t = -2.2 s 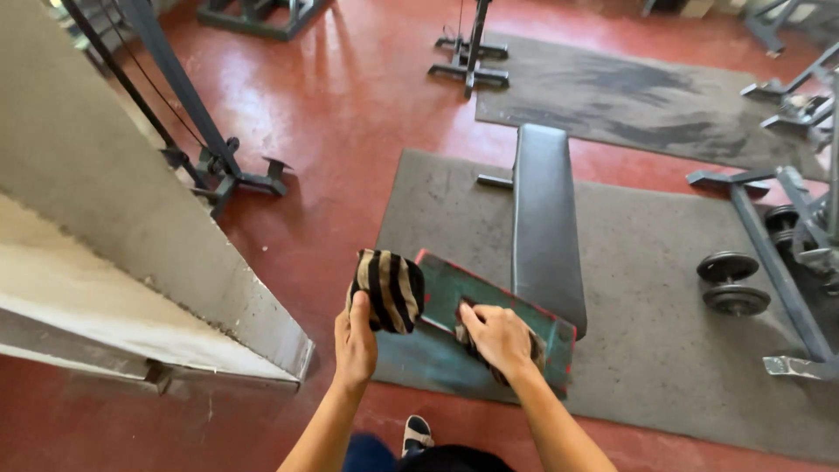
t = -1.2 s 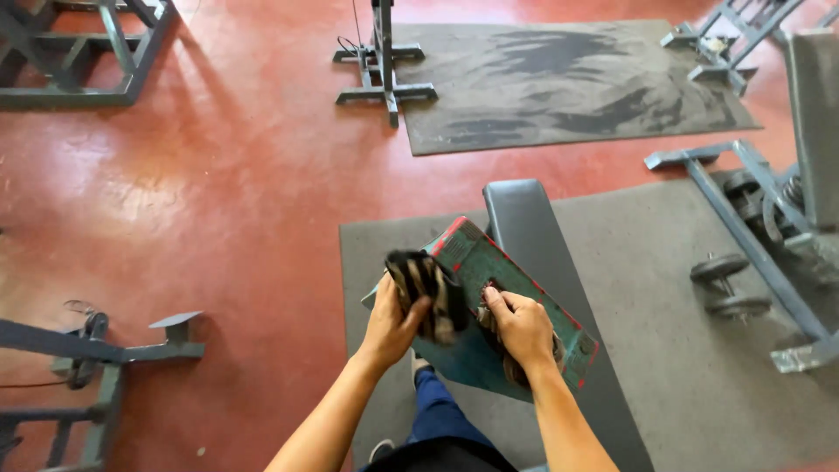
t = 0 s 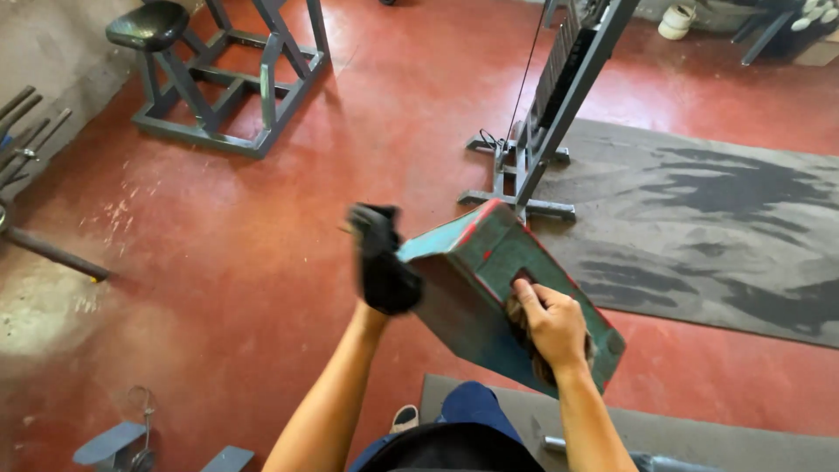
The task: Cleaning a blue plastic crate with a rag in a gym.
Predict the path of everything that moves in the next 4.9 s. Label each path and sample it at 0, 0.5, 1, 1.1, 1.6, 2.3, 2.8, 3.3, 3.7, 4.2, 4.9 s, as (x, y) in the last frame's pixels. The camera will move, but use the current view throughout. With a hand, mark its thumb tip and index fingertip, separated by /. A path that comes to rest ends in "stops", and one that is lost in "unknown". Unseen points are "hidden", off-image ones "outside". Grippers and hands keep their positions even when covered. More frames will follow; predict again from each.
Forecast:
blue box with red-chipped edges: (498, 302) (458, 156) (442, 66) (438, 54) outside outside outside outside outside outside outside
black and tan striped rag: (383, 262) (390, 118) (348, 74) (358, 62) outside outside outside outside outside outside outside
grey-beige rag with dark lining: (544, 344) (494, 147) (468, 49) (459, 36) outside outside outside outside outside outside outside
left hand: (376, 207)/(375, 204) (391, 123)/(382, 105) (326, 67)/(349, 72) (342, 45)/(360, 65) outside outside outside outside outside outside outside
right hand: (516, 286)/(513, 302) (476, 117)/(475, 136) (450, 27)/(452, 45) (442, 15)/(444, 32) outside outside outside outside outside outside outside

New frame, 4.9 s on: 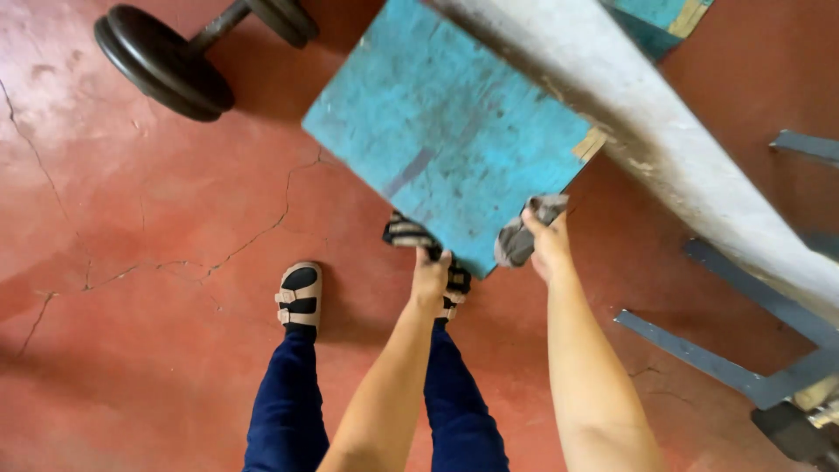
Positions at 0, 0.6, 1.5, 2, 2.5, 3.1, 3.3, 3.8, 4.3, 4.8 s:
blue box with red-chipped edges: (452, 131) (433, 83) (433, 83) hidden hidden hidden hidden hidden hidden hidden
black and tan striped rag: (425, 249) (383, 249) hidden hidden hidden hidden hidden outside outside outside
grey-beige rag with dark lining: (527, 232) (469, 263) hidden hidden hidden hidden hidden hidden outside outside
left hand: (446, 255)/(436, 243) (381, 277)/(375, 231) unknown
right hand: (518, 209)/(549, 201) (456, 256)/(496, 222) unknown

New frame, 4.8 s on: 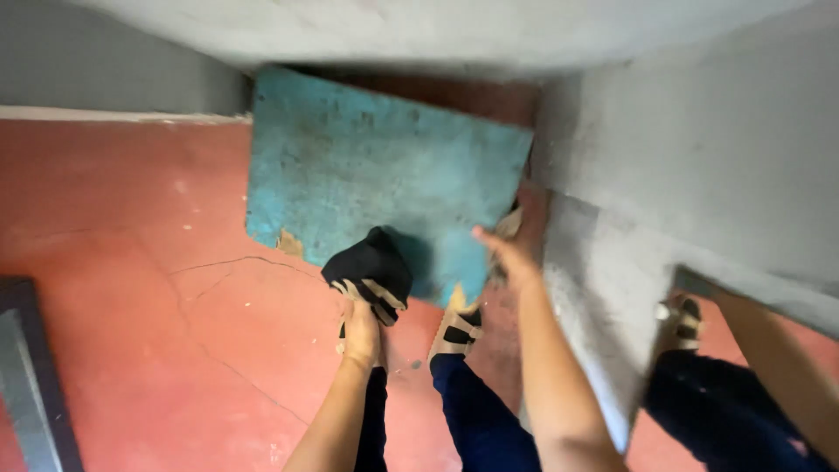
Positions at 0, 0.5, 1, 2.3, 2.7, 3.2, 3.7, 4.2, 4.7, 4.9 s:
blue box with red-chipped sides and peeled corners: (383, 184) (357, 333) outside outside outside outside outside outside outside outside
black and tan striped rag: (370, 274) outside outside outside hidden outside outside outside outside outside
grey-beige rag with dark lining: (506, 233) (354, 388) outside hidden outside outside hidden hidden hidden outside
left hand: (352, 274)/(381, 292) outside outside outside unknown
right hand: (469, 225)/(511, 204) (319, 409)/(359, 377) outside unknown

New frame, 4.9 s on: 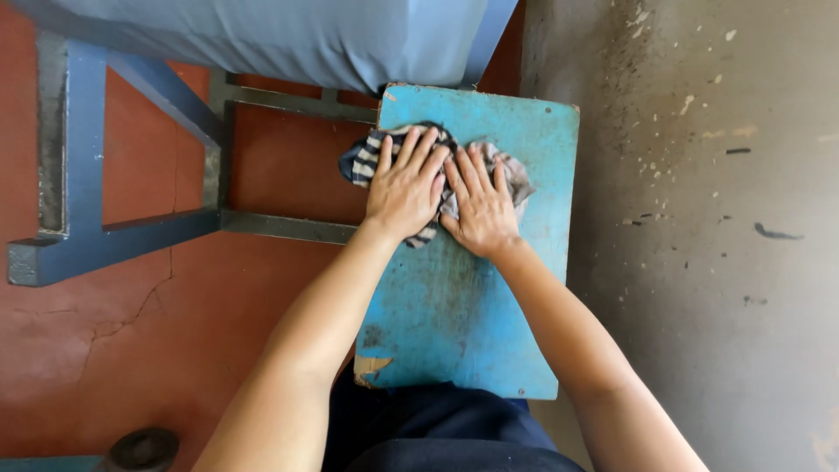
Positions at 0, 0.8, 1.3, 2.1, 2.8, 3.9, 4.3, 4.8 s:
black and tan striped rag: (396, 173) (396, 176) (400, 201) (427, 187) (432, 183) (393, 293) (377, 179) (387, 232)
grey-beige rag with dark lining: (488, 181) (496, 218) (518, 97) (539, 117) (542, 298) (460, 225) (466, 231) (480, 353)
left hand: (443, 176)/(445, 147) (443, 185)/(448, 154) (450, 209)/(447, 174) (473, 201)/(481, 171) (476, 194)/(489, 168) (409, 283)/(398, 251) (409, 178)/(401, 149) (417, 244)/(413, 210)
right hand: (437, 215)/(447, 159) (456, 240)/(459, 194) (498, 116)/(511, 75) (523, 136)/(534, 101) (515, 314)/(526, 276) (419, 253)/(414, 209) (421, 252)/(418, 212) (452, 380)/(454, 340)

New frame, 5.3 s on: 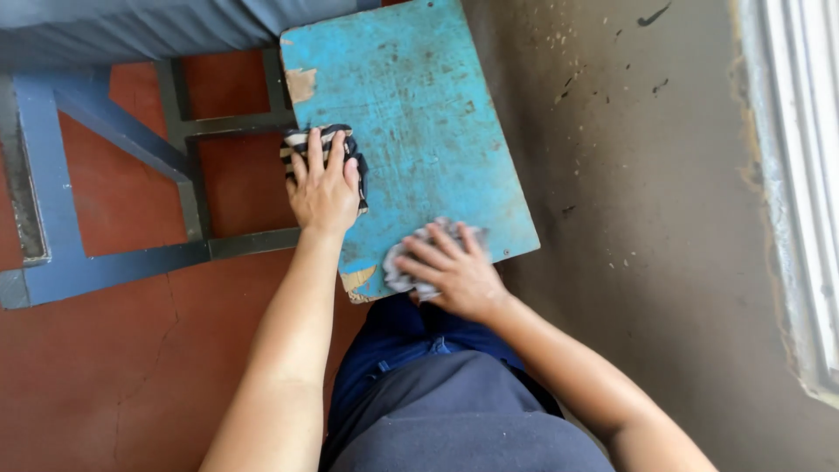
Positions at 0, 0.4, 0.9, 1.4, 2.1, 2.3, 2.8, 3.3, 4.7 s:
blue box with red-chipped sides and peeled corners: (406, 147) (388, 150) (390, 153) (399, 166) (429, 125) (401, 126) (429, 146) (420, 125) (414, 180)
black and tan striped rag: (324, 164) (326, 185) (328, 217) (323, 230) (365, 204) (339, 153) (416, 209) (412, 49) (403, 198)
grey-beige rag with dark lining: (430, 257) (532, 195) (524, 208) (532, 182) (466, 213) (430, 264) (512, 204) (456, 184) (486, 204)
left hand: (353, 164)/(342, 137) (340, 172)/(293, 156) (343, 206)/(311, 219) (329, 226)/(330, 241) (367, 197)/(369, 206) (352, 168)/(353, 169) (465, 251)/(454, 196) (462, 84)/(434, 21) (459, 236)/(450, 186)
right hand: (417, 287)/(403, 252) (518, 183)/(533, 172) (522, 177)/(518, 185) (515, 203)/(520, 175) (498, 240)/(446, 198) (463, 267)/(423, 218) (487, 211)/(516, 174) (453, 228)/(467, 157) (493, 199)/(489, 170)

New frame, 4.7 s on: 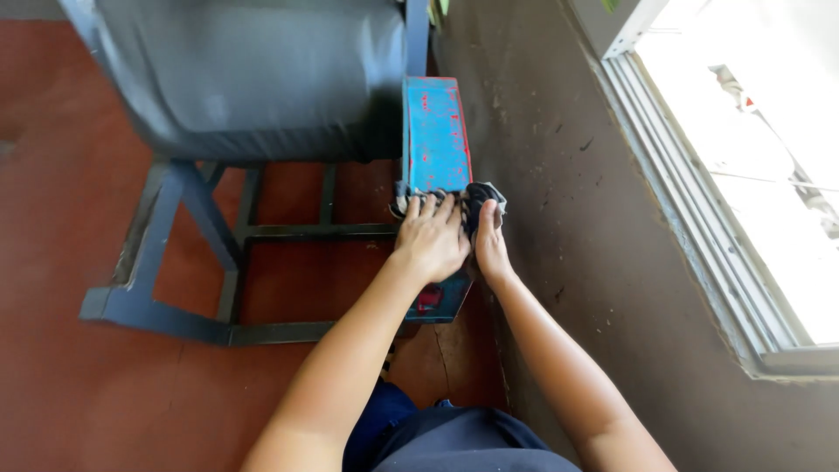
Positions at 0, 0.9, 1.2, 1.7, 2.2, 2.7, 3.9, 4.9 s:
blue box with red-chipped sides and peeled corners: (435, 190) (440, 176) (441, 170) (445, 167) (446, 155) (447, 157) (442, 168) (445, 175)
black and tan striped rag: (426, 207) (428, 224) (430, 212) (431, 202) (418, 199) (413, 185) (405, 190) (405, 148)
grey-beige rag with dark lining: (484, 207) (442, 195) (432, 111) (423, 110) (423, 155) (424, 134) (426, 148) (484, 134)
left hand: (463, 235)/(459, 206) (464, 239)/(450, 216) (457, 225)/(448, 215) (442, 199)/(427, 190) (448, 201)/(424, 194) (431, 185)/(413, 189) (416, 195)/(386, 190) (424, 138)/(399, 148)
right hand: (487, 186)/(486, 195) (439, 192)/(443, 195) (431, 119)/(434, 105) (421, 119)/(413, 110) (434, 181)/(413, 162) (424, 157)/(416, 146) (433, 163)/(425, 158) (462, 115)/(466, 130)

